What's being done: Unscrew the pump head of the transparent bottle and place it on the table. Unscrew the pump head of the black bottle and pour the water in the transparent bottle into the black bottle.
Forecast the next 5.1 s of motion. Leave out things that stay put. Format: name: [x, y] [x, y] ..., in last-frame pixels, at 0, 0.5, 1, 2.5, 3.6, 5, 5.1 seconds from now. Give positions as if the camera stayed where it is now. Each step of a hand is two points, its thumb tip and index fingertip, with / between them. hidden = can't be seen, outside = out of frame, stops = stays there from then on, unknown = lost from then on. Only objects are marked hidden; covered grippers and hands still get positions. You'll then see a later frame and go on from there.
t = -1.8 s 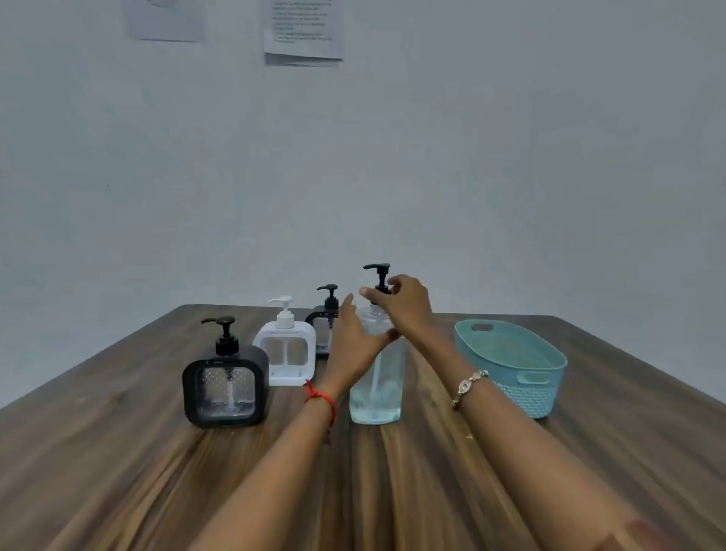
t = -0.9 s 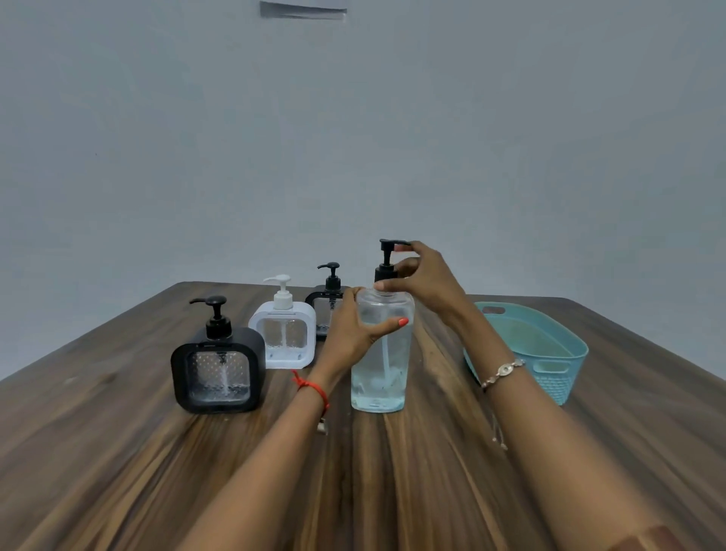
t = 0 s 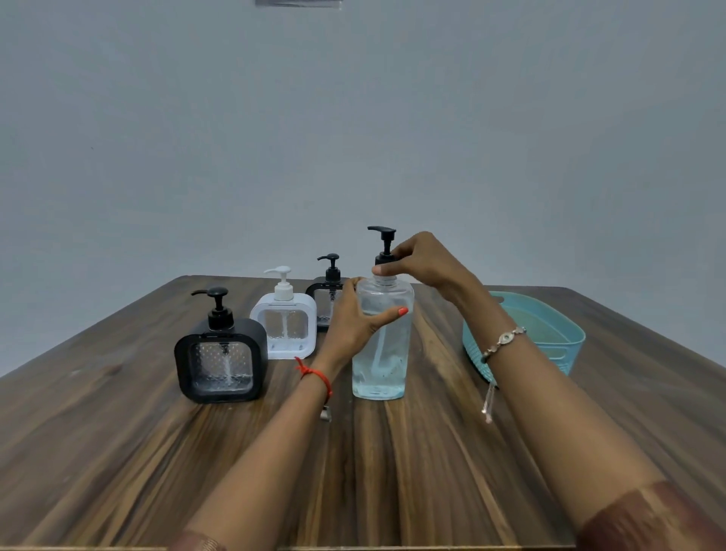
black pump head with long white tube: [386, 259] [384, 255] [430, 173] [474, 323] [382, 433] stops
black square bottle with textured window: [221, 362] [221, 362] [221, 362] [221, 362] [221, 362] [263, 363] [268, 357]
black pump head with short tube: [220, 312] [220, 312] [220, 312] [220, 312] [220, 312] [261, 295] [271, 290]
left hand: [405, 305]/[372, 278] [404, 306]/[371, 279] [403, 307]/[372, 280] [403, 308]/[372, 280] [307, 286]/[303, 276] [270, 353]/[259, 327] [275, 344]/[263, 319]
right hand: [371, 269]/[389, 272] [382, 259]/[372, 256] [407, 167]/[412, 175] [460, 337]/[448, 312] [339, 320]/[328, 303] [251, 308]/[253, 306] [245, 305]/[266, 314]

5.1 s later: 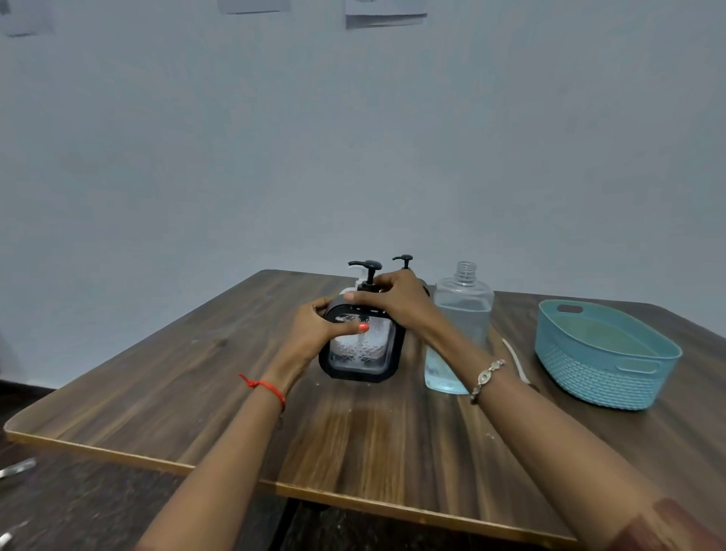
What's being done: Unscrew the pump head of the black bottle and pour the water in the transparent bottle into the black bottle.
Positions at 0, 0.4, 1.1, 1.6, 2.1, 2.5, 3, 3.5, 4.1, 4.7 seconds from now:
black square bottle with textured window: [362, 342] [366, 336] [366, 381] [364, 344] [366, 345] [363, 349] [349, 332] [358, 334] [387, 327] [391, 323]
black pump head with short tube: [369, 283] [383, 282] [372, 312] [370, 288] [371, 288] [392, 256] [401, 398] [403, 403] [422, 404] [422, 404]
left hand: [366, 331]/[356, 309] [380, 324]/[359, 303] [359, 358]/[371, 336] [368, 331]/[358, 312] [369, 332]/[359, 312] [366, 335]/[357, 315] [348, 318]/[336, 300] [357, 317]/[346, 305] [388, 315]/[378, 299] [396, 310]/[380, 294]
right hand: [346, 295]/[363, 304] [357, 286]/[365, 296] [361, 330]/[334, 313] [369, 302]/[367, 283] [360, 298]/[370, 299] [379, 265]/[378, 256] [419, 390]/[384, 373] [419, 405]/[391, 375] [466, 303]/[510, 270] [441, 321]/[459, 298]

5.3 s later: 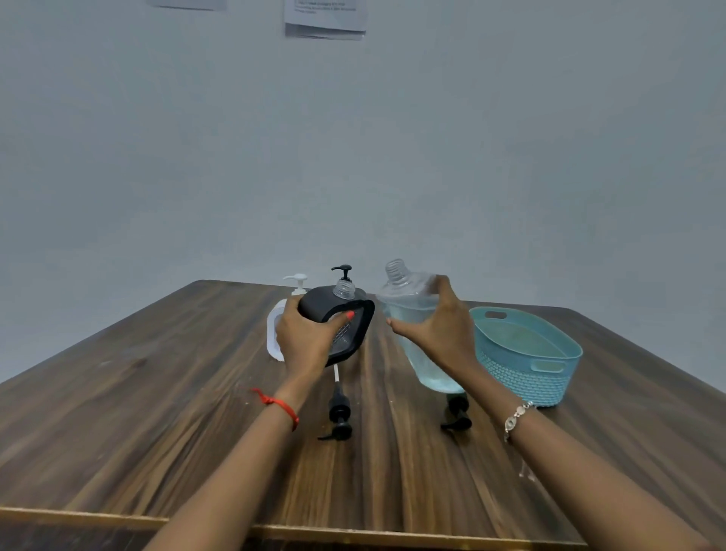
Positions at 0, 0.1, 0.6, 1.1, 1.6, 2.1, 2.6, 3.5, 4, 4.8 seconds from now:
tall transparent bottle: [421, 329] [425, 326] [440, 324] [444, 320] [446, 322] [459, 322] stops
black square bottle with textured window: [337, 324] [340, 324] [343, 321] [346, 325] [345, 328] [357, 333] [360, 334] [358, 336] [356, 338] [356, 342]
left hand: [353, 310]/[317, 295] [356, 310]/[321, 293] [377, 309]/[339, 301] [378, 314]/[339, 307] [377, 317]/[337, 306] [389, 324]/[347, 313] [393, 325]/[351, 314] [389, 326]/[348, 311] [383, 331]/[345, 312] [380, 333]/[344, 318]
right hand: [388, 320]/[422, 289] [389, 319]/[422, 284] [397, 336]/[422, 286] [405, 348]/[423, 291] [412, 347]/[420, 289] [425, 353]/[430, 296] [435, 356]/[433, 298] [433, 352]/[430, 294] [430, 347]/[425, 291] [432, 353]/[426, 295]

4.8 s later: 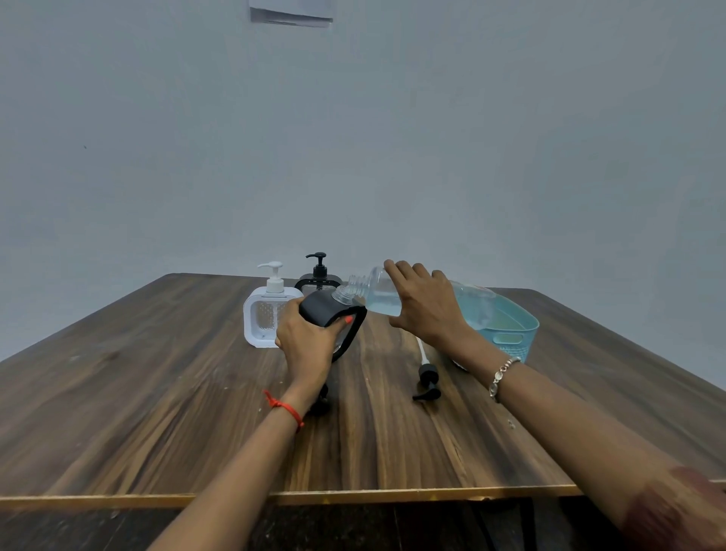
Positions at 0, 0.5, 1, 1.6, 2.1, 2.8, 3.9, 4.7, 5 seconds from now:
tall transparent bottle: [425, 299] [424, 298] [423, 297] [422, 300] [422, 301] [421, 301] [392, 303] [377, 322] [378, 328]
black square bottle with textured window: [329, 322] [326, 323] [326, 323] [325, 326] [325, 327] [325, 329] [322, 333] [304, 334] [301, 333]
left hand: [352, 313]/[317, 300] [349, 312]/[312, 298] [348, 312]/[309, 298] [347, 314]/[310, 302] [346, 315]/[309, 303] [346, 315]/[309, 305] [339, 317]/[304, 304] [314, 316]/[288, 302] [308, 313]/[285, 301]
right hand: [401, 330]/[394, 276] [399, 329]/[392, 276] [399, 328]/[390, 275] [393, 320]/[385, 270] [395, 326]/[387, 275] [393, 324]/[386, 273] [356, 307]/[384, 262] [368, 312]/[380, 285] [388, 279]/[414, 247]

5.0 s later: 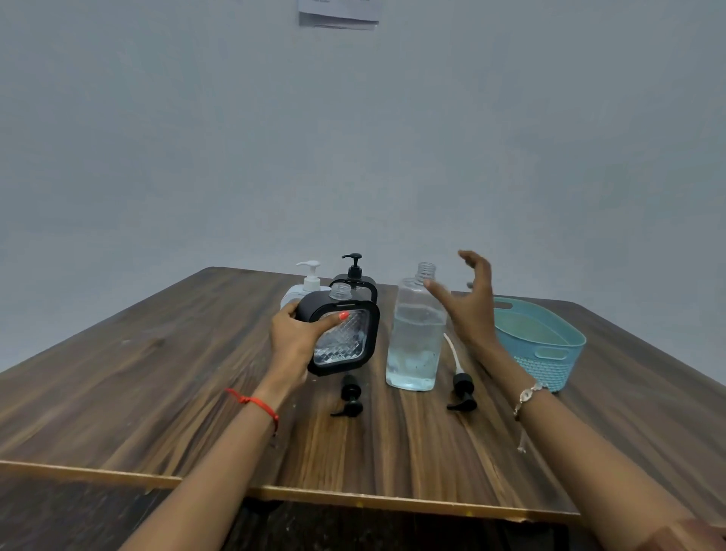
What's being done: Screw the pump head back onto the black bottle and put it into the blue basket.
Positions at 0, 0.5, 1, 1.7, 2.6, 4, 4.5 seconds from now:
black square bottle with textured window: [338, 334] [317, 329] [326, 336] [348, 336] [368, 328] [373, 332] [375, 332]
black pump head with short tube: [351, 391] [348, 400] [394, 219] [369, 241] [369, 266] [377, 271] [385, 273]
left hand: [347, 315]/[324, 301] [326, 310]/[303, 298] [334, 316]/[312, 303] [354, 320]/[333, 301] [369, 308]/[354, 292] [375, 311]/[359, 295] [384, 314]/[364, 299]
right hand: [428, 285]/[456, 254] [352, 396]/[339, 395] [392, 228]/[391, 217] [363, 251]/[364, 244] [377, 278]/[377, 254] [361, 282]/[367, 279] [356, 276]/[376, 300]

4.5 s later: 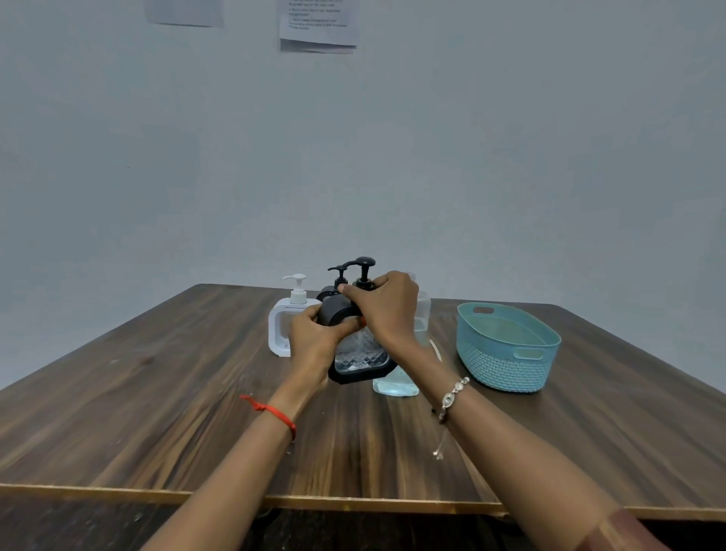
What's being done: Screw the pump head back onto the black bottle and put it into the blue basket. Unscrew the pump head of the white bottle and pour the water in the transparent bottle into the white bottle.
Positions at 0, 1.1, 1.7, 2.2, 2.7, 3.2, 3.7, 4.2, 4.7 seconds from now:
black square bottle with textured window: [357, 337] [524, 307] [531, 317] [521, 336] [522, 339] [513, 338] stops
black pump head with short tube: [364, 281] [524, 252] [528, 280] [520, 311] stops
left hand: [366, 320]/[346, 307] [518, 287]/[500, 275] [523, 302]/[517, 298] [513, 330]/[501, 331] [517, 331]/[500, 318] [485, 260]/[474, 224] [322, 289]/[311, 262] [294, 320]/[289, 303] [299, 320]/[290, 311]
right hand: [338, 285]/[357, 307] [542, 293]/[532, 257] [543, 308]/[532, 286] [535, 339]/[518, 319] [535, 319]/[526, 309] [489, 242]/[496, 224] [331, 277]/[336, 261] [301, 320]/[313, 305] [311, 311]/[317, 307]

